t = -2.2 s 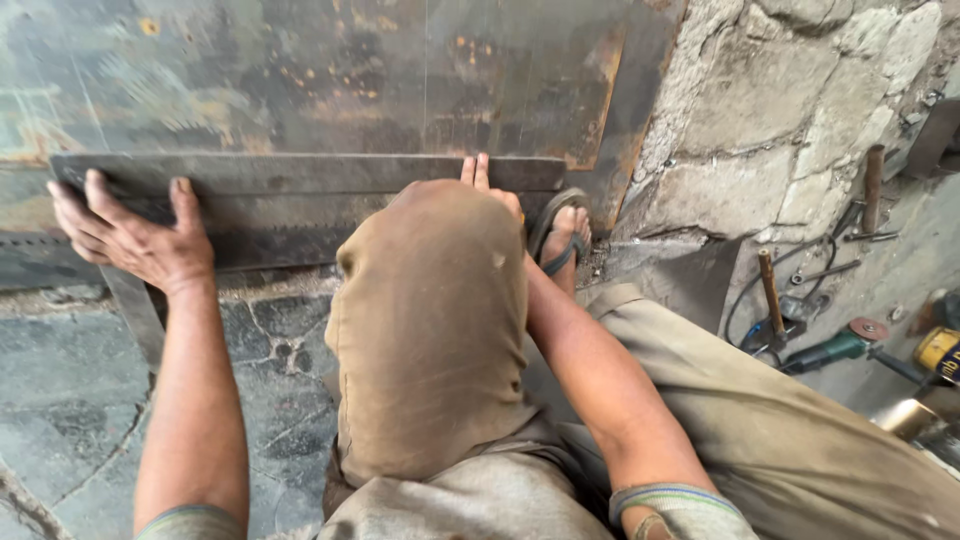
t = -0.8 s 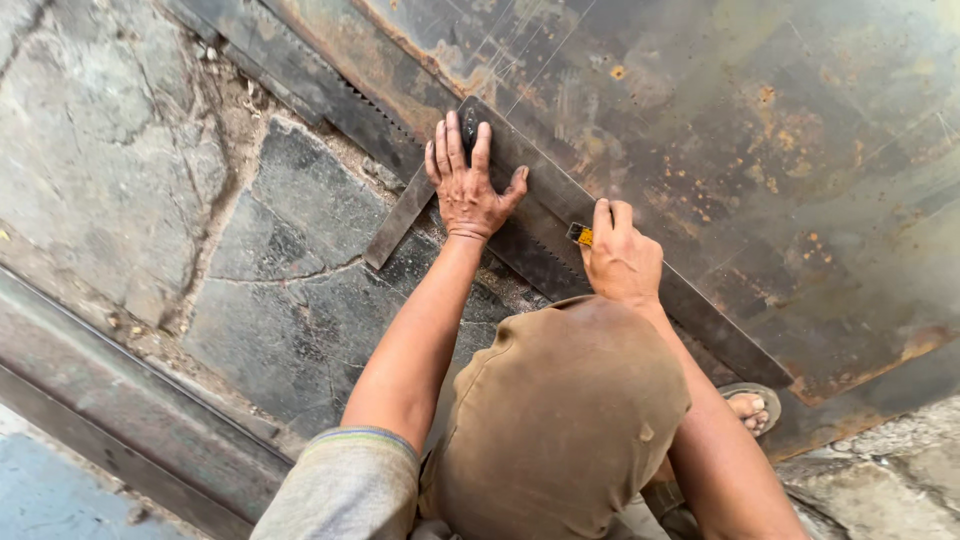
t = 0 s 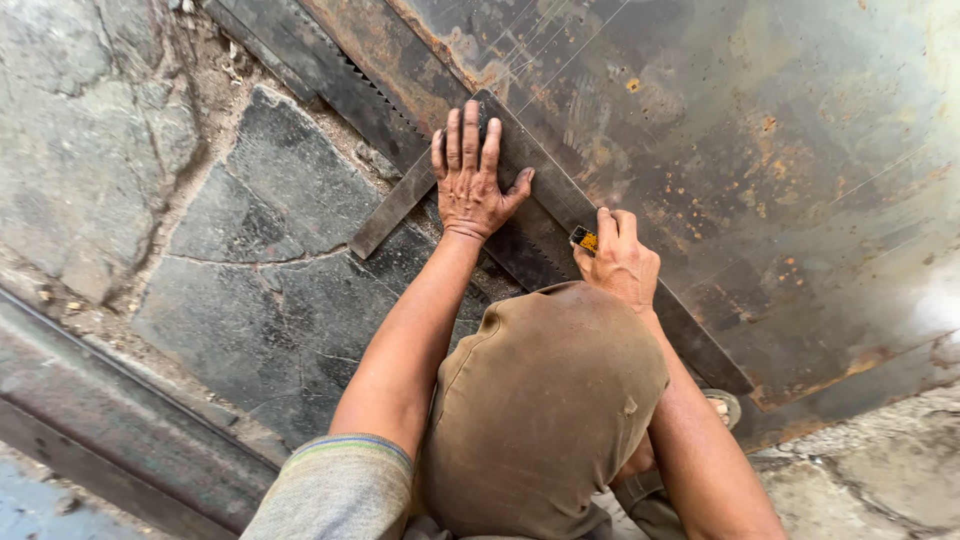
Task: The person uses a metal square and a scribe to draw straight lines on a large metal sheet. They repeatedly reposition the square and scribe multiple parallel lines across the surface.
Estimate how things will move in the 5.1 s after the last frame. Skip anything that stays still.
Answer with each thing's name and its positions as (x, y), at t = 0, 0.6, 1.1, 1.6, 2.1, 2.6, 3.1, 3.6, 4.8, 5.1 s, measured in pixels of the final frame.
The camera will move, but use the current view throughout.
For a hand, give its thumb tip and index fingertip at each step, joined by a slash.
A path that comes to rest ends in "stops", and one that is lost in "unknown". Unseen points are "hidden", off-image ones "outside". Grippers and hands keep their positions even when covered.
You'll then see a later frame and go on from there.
L-shaped metal square: (567, 202) (568, 208) (563, 219) (561, 215) (568, 222) (572, 221) (567, 213) (587, 230) (928, 141) (920, 138)
yellow and black scribing knife: (586, 240) (533, 110) hidden hidden hidden hidden hidden hidden outside outside
left hand: (528, 169)/(493, 117) (540, 180)/(512, 121) (530, 182)/(506, 124) (504, 182)/(486, 125) (508, 182)/(482, 123) (519, 177)/(493, 119) (522, 173)/(498, 123) (542, 222)/(550, 163) (840, 135)/(857, 81) (826, 145)/(845, 89)
right hand: (574, 250)/(602, 211) (537, 130)/(537, 90) (677, 296)/(654, 257) (795, 423)/(786, 380) (775, 400)/(772, 366) (783, 400)/(762, 358) (751, 389)/(749, 360) (683, 331)/(695, 329) outside outside

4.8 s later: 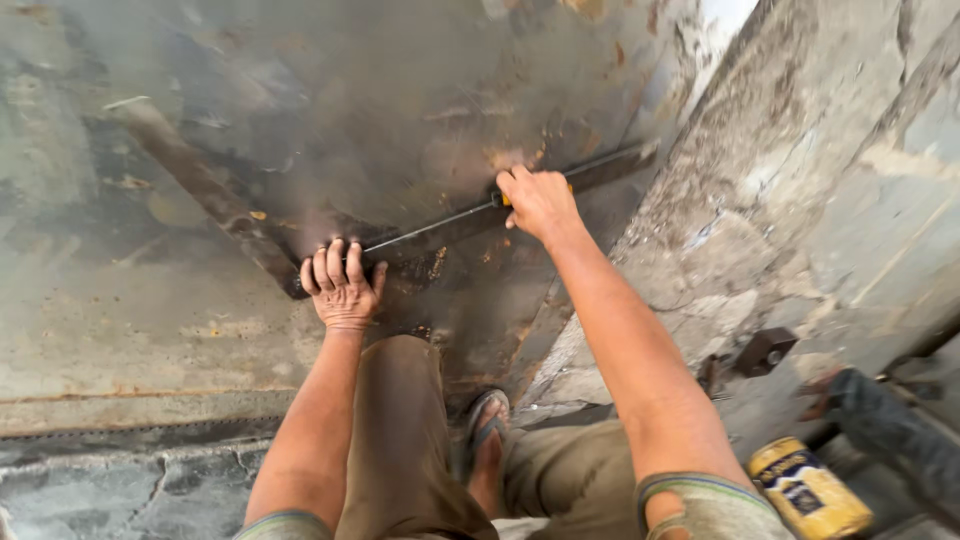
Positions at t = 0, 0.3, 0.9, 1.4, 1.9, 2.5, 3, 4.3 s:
L-shaped metal square: (427, 243) (427, 237) (421, 241) (471, 210) (521, 135) (513, 124) (518, 120) (508, 119)
yellow and black scribing knife: (502, 198) (506, 199) (513, 205) (555, 198) (639, 177) (629, 175) (634, 167) (634, 165)
left hand: (383, 258)/(355, 240) (386, 260)/(359, 238) (390, 262)/(355, 237) (424, 226)/(397, 196) (485, 129)/(455, 97) (487, 125)/(456, 87) stops
right hand: (508, 220)/(513, 189) (510, 220)/(513, 191) (510, 221)/(513, 190) (546, 217)/(559, 180) (617, 185)/(639, 140) (622, 180)/(633, 142) (622, 170)/(635, 133) (620, 170)/(632, 136)

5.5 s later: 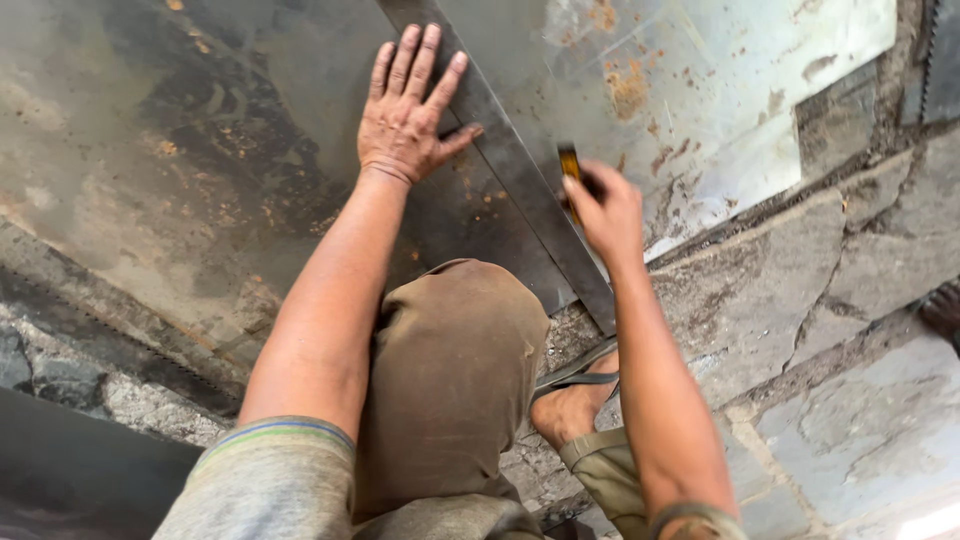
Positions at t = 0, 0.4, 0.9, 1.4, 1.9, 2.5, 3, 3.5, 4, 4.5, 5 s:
L-shaped metal square: (487, 127) (484, 122) (500, 150) (406, 212) (402, 190) (399, 178) (411, 193) (397, 174) (399, 171) (417, 200) (337, 233)
yellow and black scribing knife: (571, 171) (578, 215) (585, 261) (497, 322) (505, 312) (504, 309) (501, 308) (506, 299) (404, 141) (545, 307) (518, 316)
left hand: (478, 131)/(462, 49) (477, 132)/(462, 50) (475, 123)/(453, 54) (380, 195)/(354, 147) (387, 178)/(363, 126) (390, 175)/(367, 122) (393, 188)/(361, 121) (396, 186)/(360, 118) (396, 191)/(362, 122) (402, 191)/(369, 125) (313, 222)/(279, 185)
right hand: (571, 184)/(576, 170) (524, 141)/(508, 99) (568, 272)/(605, 248) (482, 331)/(511, 307) (491, 314)/(520, 291) (490, 314)/(519, 290) (490, 311)/(517, 287) (496, 310)/(519, 287) (417, 166)/(406, 132) (551, 322)/(552, 299) (468, 352)/(478, 340)

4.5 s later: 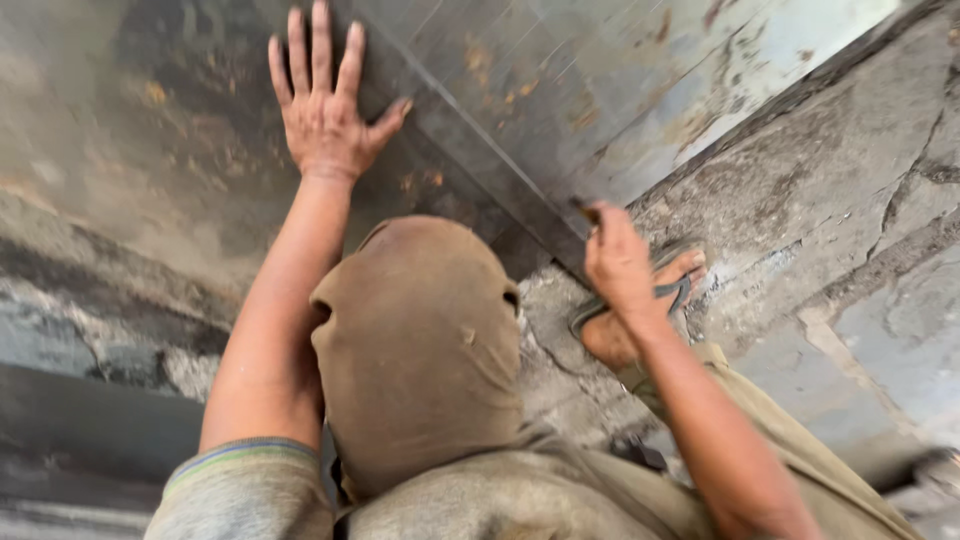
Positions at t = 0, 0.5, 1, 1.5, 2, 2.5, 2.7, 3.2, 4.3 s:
L-shaped metal square: (427, 108) (348, 165) (358, 185) (347, 163) (359, 181) (358, 187) (352, 163) stops
yellow and black scribing knife: (588, 213) (559, 229) (532, 243) (508, 256) (497, 280) (485, 287) (492, 275) (488, 278) (480, 273)
left hand: (409, 100)/(358, 20) (319, 154)/(273, 111) (322, 161)/(270, 108) (329, 145)/(280, 94) (321, 160)/(298, 109) (312, 163)/(273, 110) (319, 141)/(285, 90) (312, 150)/(289, 107) (324, 153)/(291, 97)
right hand: (597, 229)/(595, 202) (508, 280)/(516, 267) (507, 299)/(526, 277) (492, 271)/(523, 241) (481, 294)/(509, 271) (467, 296)/(496, 272) (475, 284)/(505, 260) (471, 285)/(498, 264) (461, 284)/(492, 255)

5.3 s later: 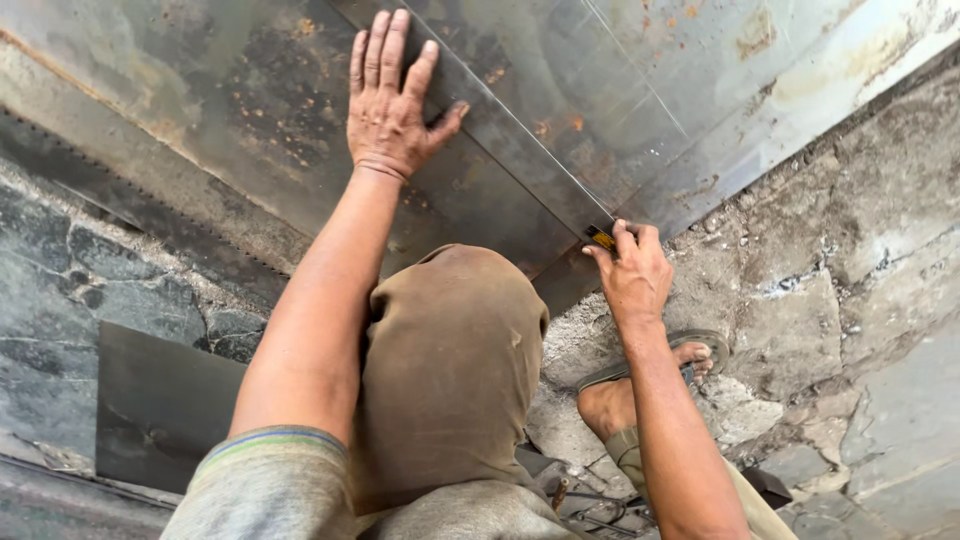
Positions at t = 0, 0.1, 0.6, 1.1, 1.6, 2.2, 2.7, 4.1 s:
L-shaped metal square: (477, 108) (472, 107) (469, 98) (468, 98) (484, 118) (495, 127) outside outside
yellow and black scribing knife: (602, 239) (601, 240) (618, 221) hidden hidden (608, 224) (729, 70) (730, 118)
left hand: (456, 107)/(431, 46) (456, 107)/(430, 46) (462, 106)/(434, 41) (463, 110)/(432, 47) (449, 113)/(428, 47) (463, 123)/(439, 40) outside outside
right hand: (588, 250)/(617, 226) (588, 249)/(617, 225) (603, 227)/(622, 207) (527, 129)/(498, 84) (617, 223)/(595, 186) (582, 248)/(624, 220) (688, 82)/(742, 56) (688, 133)/(744, 109)

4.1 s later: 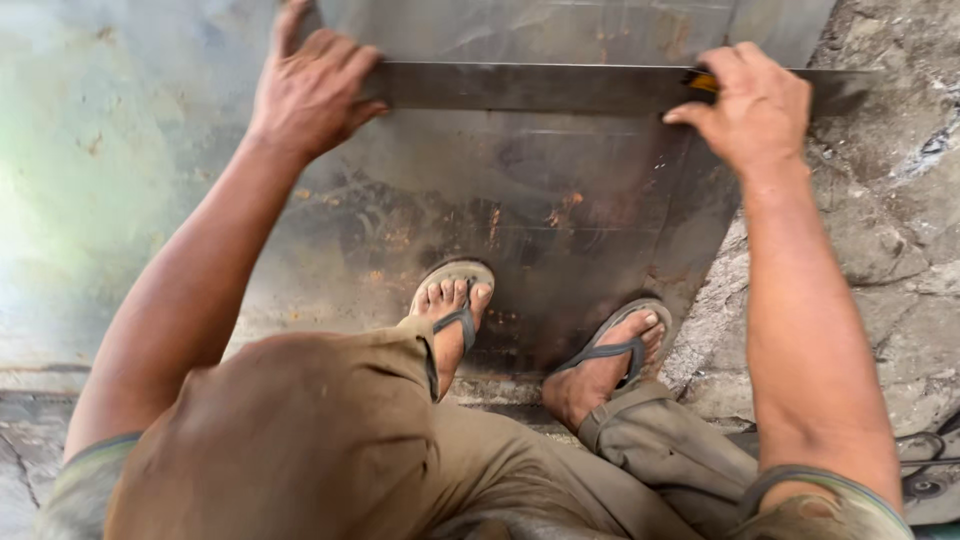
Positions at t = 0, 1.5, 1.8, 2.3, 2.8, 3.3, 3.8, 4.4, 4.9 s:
yellow and black scribing knife: (702, 83) (535, 149) (518, 141) (516, 134) (515, 140) (513, 138) (510, 137) (525, 181) (545, 138)
left hand: (382, 102)/(362, 50) (401, 116)/(391, 69) stops
right hand: (671, 121)/(710, 67) (539, 154)/(545, 141) (522, 156)/(525, 135) (520, 149)/(525, 137) (521, 157)/(522, 135) (514, 206)/(513, 192) (515, 154)/(514, 138) (524, 197)/(523, 179) (552, 153)/(554, 136)

